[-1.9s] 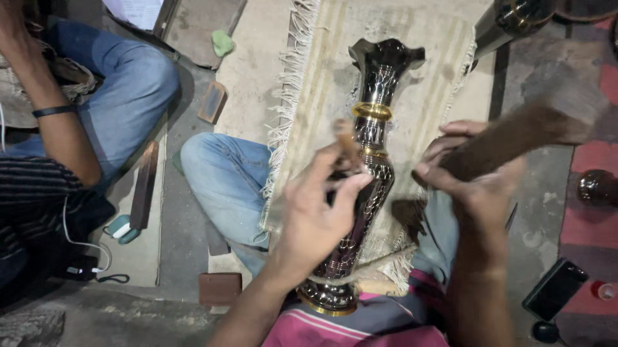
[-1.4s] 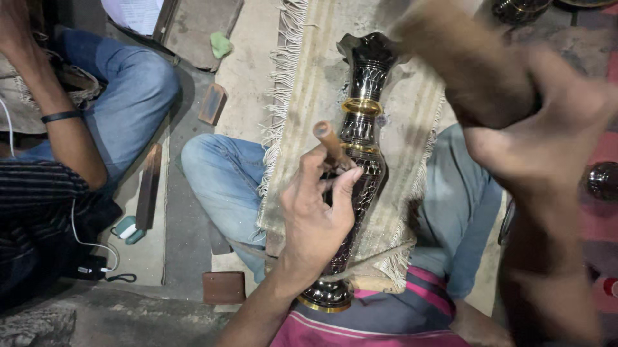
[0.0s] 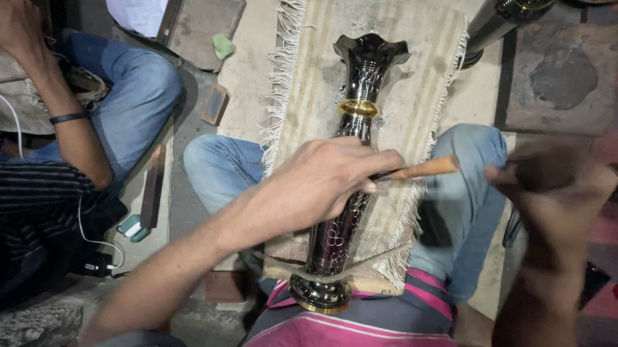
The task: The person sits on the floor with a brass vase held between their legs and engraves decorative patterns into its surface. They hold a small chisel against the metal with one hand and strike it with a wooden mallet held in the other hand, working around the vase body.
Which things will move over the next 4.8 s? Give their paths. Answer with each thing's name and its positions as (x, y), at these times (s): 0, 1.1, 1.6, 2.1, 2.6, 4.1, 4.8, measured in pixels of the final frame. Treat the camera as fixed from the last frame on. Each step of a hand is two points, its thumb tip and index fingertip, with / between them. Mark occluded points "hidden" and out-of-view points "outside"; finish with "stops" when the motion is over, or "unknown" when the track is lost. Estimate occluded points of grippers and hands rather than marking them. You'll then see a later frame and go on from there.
small wooden-handled chisel: (417, 171) (363, 139) (366, 139) (354, 147) (324, 151) (374, 136) (307, 144)
wooden stick mallet: (548, 166) (559, 153) (431, 82) (481, 30) (392, 95) (465, 89) (268, 64)
left hand: (374, 185)/(400, 165) (359, 178)/(354, 141) (357, 172)/(355, 140) (353, 177)/(346, 149) (344, 173)/(329, 156) (357, 163)/(362, 130) (335, 164)/(321, 154)
right hand: (493, 171)/(518, 156) (490, 172)/(518, 165) (486, 106)/(493, 66) (477, 107)/(463, 66) (495, 112)/(485, 76) (519, 107)/(517, 69) (393, 75)/(378, 33)

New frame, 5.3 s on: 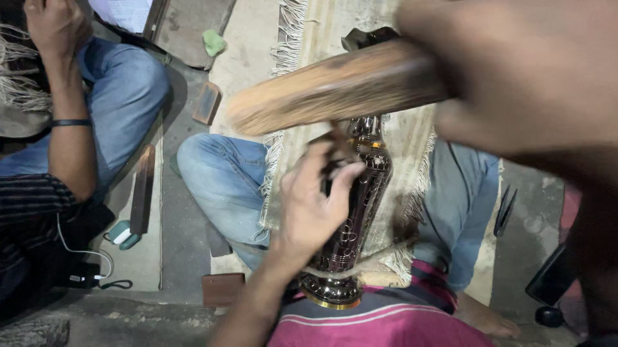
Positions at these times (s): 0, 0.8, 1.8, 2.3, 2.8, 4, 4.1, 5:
small wooden-handled chisel: (342, 143) (410, 144) (426, 184) (368, 134) (347, 131) (424, 169) (426, 178) (389, 139)
wooden stick mallet: (343, 87) (583, 111) (542, 186) (526, 177) (416, 73) (573, 168) (541, 184) (547, 144)
left hand: (357, 163)/(341, 145) (379, 172)/(394, 138) (364, 174)/(406, 160) (362, 167)/(357, 132) (359, 162)/(343, 133) (381, 186)/(402, 162) (380, 189)/(406, 171) (371, 171)/(375, 137)
right hand: (455, 94)/(428, 54) (509, 130)/(528, 102) (503, 175)/(534, 166) (426, 187)/(449, 169) (482, 102)/(473, 41) (496, 169)/(524, 165) (494, 179)/(519, 181) (483, 174)/(507, 164)

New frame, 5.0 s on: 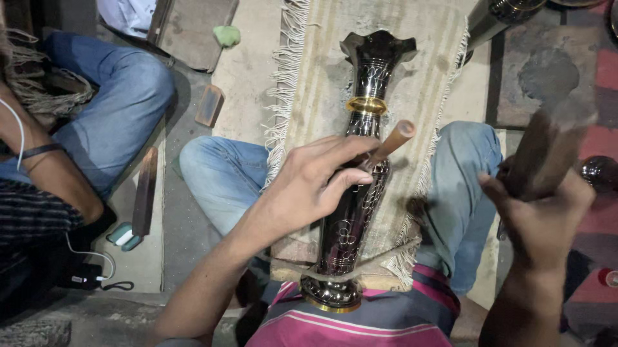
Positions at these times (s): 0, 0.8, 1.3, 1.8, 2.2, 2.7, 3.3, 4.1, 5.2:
small wooden-handled chisel: (388, 146) (391, 144) (354, 137) (308, 157) (295, 159) (428, 143) (433, 180) (419, 163) (365, 164)
wooden stick mallet: (548, 149) (527, 89) (376, 27) (306, 103) (323, 104) (490, 130) (515, 202) (532, 137) (432, 125)
left hand: (370, 177)/(374, 143) (367, 176)/(372, 146) (351, 169)/(346, 147) (334, 176)/(324, 167) (329, 177)/(313, 174) (392, 173)/(412, 141) (385, 188)/(426, 166) (369, 185)/(400, 162) (367, 186)/(363, 159)
right hand: (483, 179)/(508, 169) (506, 137)/(497, 93) (458, 97)/(437, 34) (410, 102)/(381, 54) (414, 97)/(393, 51) (414, 180)/(431, 170) (464, 199)/(484, 196) (493, 157)/(512, 145) (488, 166)/(488, 124)

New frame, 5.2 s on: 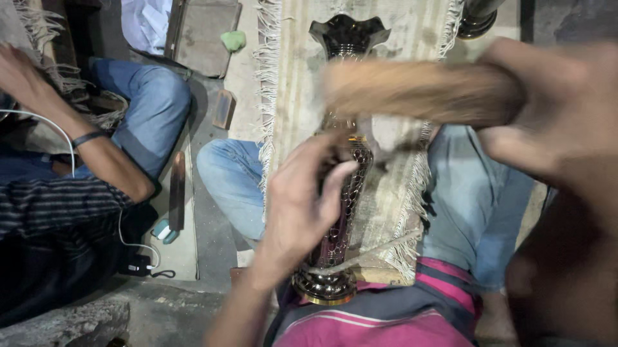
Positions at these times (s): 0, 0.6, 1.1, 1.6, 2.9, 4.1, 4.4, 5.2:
small wooden-handled chisel: (343, 140) (412, 150) (440, 183) (435, 212) (421, 169) (317, 177) (391, 150) (431, 164)
wooden stick mallet: (425, 92) (559, 150) (560, 205) (505, 232) (549, 153) (332, 127) (518, 93) (572, 156)
left hand: (348, 163)/(338, 134) (357, 175)/(388, 150) (377, 172)/(429, 163) (383, 174)/(428, 181) (379, 185)/(399, 158) (346, 181)/(331, 168) (372, 182)/(372, 146) (373, 184)/(407, 160)
right hand: (493, 131)/(488, 82) (489, 162)/(513, 158) (490, 194)/(523, 191) (484, 195)/(516, 197) (520, 157)/(544, 150) (458, 124)/(426, 75) (407, 136)/(432, 105) (513, 166)/(538, 141)

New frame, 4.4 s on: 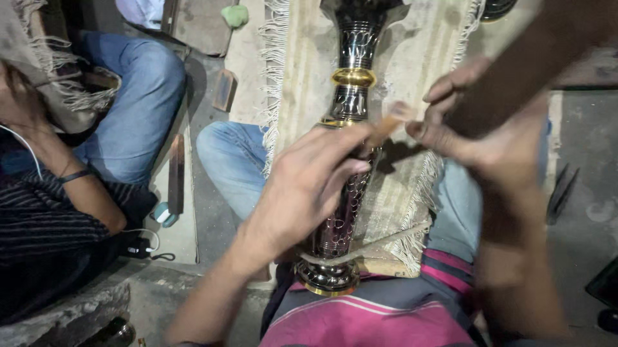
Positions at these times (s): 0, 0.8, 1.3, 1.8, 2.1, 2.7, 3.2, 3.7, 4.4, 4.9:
small wooden-handled chisel: (382, 130) (425, 146) (435, 182) (427, 213) (423, 196) (405, 159) (324, 147) (299, 163) (300, 156) (390, 141)
wooden stick mallet: (526, 67) (576, 143) (558, 206) (507, 239) (587, 221) (521, 117) (295, 63) (191, 80) (266, 108) (500, 96)
left hand: (361, 165)/(363, 124) (363, 167)/(400, 142) (370, 163)/(425, 161) (377, 178)/(412, 181) (369, 177)/(410, 174) (362, 176)/(376, 151) (333, 170)/(330, 156) (331, 177)/(320, 168) (333, 173)/(320, 168) (362, 175)/(369, 140)
right hand: (401, 115)/(430, 81) (512, 152)/(541, 126) (490, 199)/(519, 192) (497, 203)/(551, 205) (520, 186)/(589, 172) (512, 160)/(529, 124) (449, 115)/(423, 54) (397, 68)/(359, 5) (384, 69)/(355, 20) (407, 136)/(430, 92)

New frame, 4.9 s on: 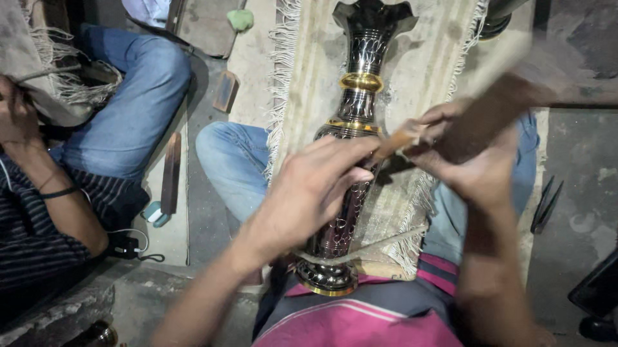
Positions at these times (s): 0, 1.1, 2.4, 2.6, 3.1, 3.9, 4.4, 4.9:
small wooden-handled chisel: (392, 145) (437, 191) (353, 145) (333, 150) (312, 164) (391, 141) (425, 150) (442, 189)
wooden stick mallet: (497, 106) (520, 211) (457, 46) (342, 64) (328, 112) (571, 77) (591, 132) (518, 208)
left hand: (363, 177)/(372, 143) (366, 175)/(420, 171) (351, 171)/(348, 151) (341, 173)/(335, 160) (347, 174)/(333, 167) (372, 175)/(374, 143) (382, 178)/(399, 151) (371, 179)/(428, 171)
right hand: (408, 140)/(431, 100) (489, 199)/(513, 194) (511, 121)/(488, 71) (453, 106)/(426, 34) (434, 93)/(399, 55) (508, 123)/(526, 100) (519, 144)/(537, 140) (494, 204)/(525, 202)

